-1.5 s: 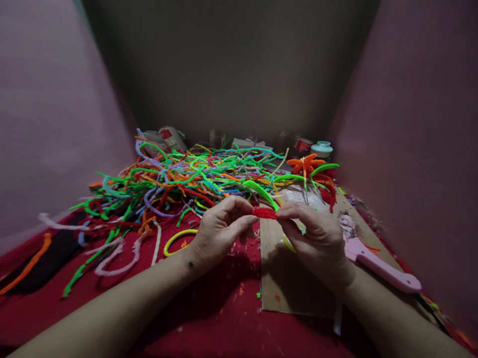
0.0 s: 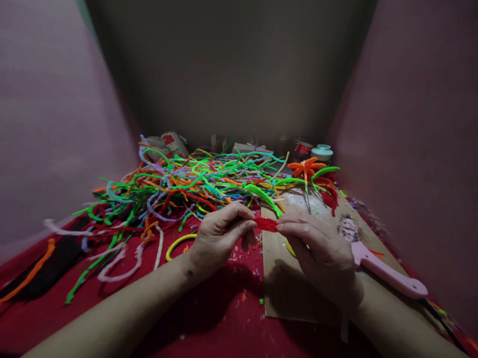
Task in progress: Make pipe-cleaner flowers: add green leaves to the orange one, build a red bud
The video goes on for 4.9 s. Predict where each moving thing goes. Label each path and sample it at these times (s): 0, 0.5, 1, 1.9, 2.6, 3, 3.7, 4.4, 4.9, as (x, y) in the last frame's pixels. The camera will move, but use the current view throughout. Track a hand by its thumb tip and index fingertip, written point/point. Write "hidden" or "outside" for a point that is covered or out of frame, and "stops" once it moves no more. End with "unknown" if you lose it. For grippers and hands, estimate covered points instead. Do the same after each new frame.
red pipe-cleaner petal: (266, 224) (266, 224) (264, 224) (264, 219) (269, 235) (271, 236) (271, 237) (259, 219) (263, 221)
left hand: (258, 222)/(256, 224) (259, 222)/(257, 225) (258, 221)/(256, 226) (265, 223)/(265, 232) (259, 237)/(265, 234) (260, 253)/(271, 238) (263, 253)/(273, 243) (259, 220)/(255, 223) (258, 217)/(254, 217)
right hand: (289, 232)/(276, 234) (284, 232)/(275, 233) (284, 230)/(274, 234) (275, 227)/(271, 226) (278, 240)/(272, 237) (283, 246)/(273, 242) (281, 247)/(271, 244) (272, 235)/(268, 230) (271, 232)/(272, 232)

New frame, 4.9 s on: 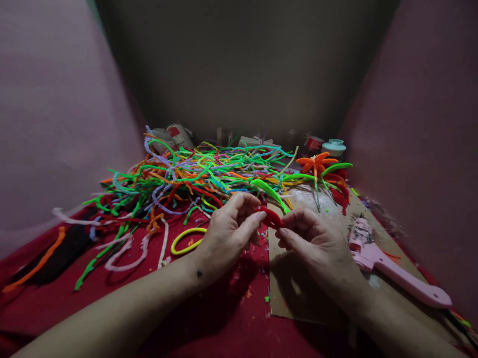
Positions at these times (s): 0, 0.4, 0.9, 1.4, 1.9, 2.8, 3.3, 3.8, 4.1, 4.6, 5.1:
red pipe-cleaner petal: (271, 217) (271, 223) (269, 223) (275, 212) (267, 231) (279, 226) (281, 231) (281, 231) (270, 247) stops
red pipe-cleaner petal: hidden hidden hidden hidden hidden hidden hidden hidden (336, 181) (356, 174) (316, 187)
left hand: (266, 213)/(262, 213) (263, 220)/(268, 218) (260, 218)/(264, 219) (250, 195)/(242, 188) (251, 204)/(251, 203) (270, 232)/(278, 218) (292, 262)/(304, 251) (285, 257)/(298, 248) (272, 243)/(288, 241) (271, 231)/(272, 236) (263, 204)/(257, 202)
right hand: (279, 230)/(280, 229) (280, 234)/(279, 231) (275, 237)/(279, 230) (291, 221)/(290, 224) (282, 234)/(282, 235) (293, 222)/(294, 192) (313, 219)/(307, 199) (400, 140)/(395, 124) (335, 196)/(337, 195) (357, 172)/(351, 172) (318, 178)/(316, 172)

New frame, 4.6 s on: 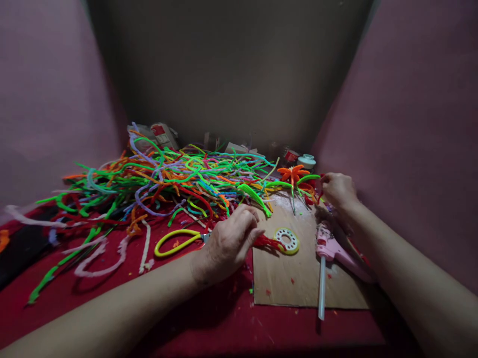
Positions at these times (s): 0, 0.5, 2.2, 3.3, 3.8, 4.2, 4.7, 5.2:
red pipe-cleaner petal: (323, 185) (294, 193) (244, 210) (244, 218) (242, 216) (242, 222) (237, 217) (264, 215)
red pipe-cleaner petal: hidden hidden (314, 191) (268, 212) (270, 212) (263, 219) (258, 216) (269, 239)
left hand: (258, 229)/(259, 233) (252, 205)/(246, 204) (250, 208)/(248, 211) (266, 225)/(266, 233) (265, 227)/(267, 228) (267, 233)/(265, 239) (262, 226)/(256, 232) (266, 253)/(260, 257)
right hand: (323, 183)/(319, 183) (296, 185)/(294, 180) (316, 184)/(311, 183) (272, 218)/(265, 199) (272, 213)/(274, 211) (262, 217)/(265, 221) (321, 230)/(320, 226) (276, 208)/(267, 209)

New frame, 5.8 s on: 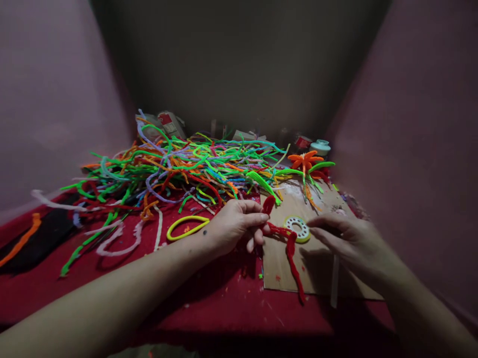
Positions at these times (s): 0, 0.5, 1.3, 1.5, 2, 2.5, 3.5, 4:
red pipe-cleaner petal: (267, 208) (268, 206) (264, 197) (256, 188) (252, 186) stops
pink hot glue gun: (340, 217) (340, 217) (384, 181) (327, 171) (314, 205) stops
left hand: (272, 218)/(266, 222) (273, 216)/(268, 220) (267, 205)/(264, 211) (259, 197)/(256, 205) (257, 194)/(251, 200) stops
right hand: (312, 228)/(306, 231) (361, 243)/(359, 220) (361, 201)/(332, 200) (310, 188)/(301, 187) (299, 213)/(290, 202) (297, 218)/(293, 206) unknown

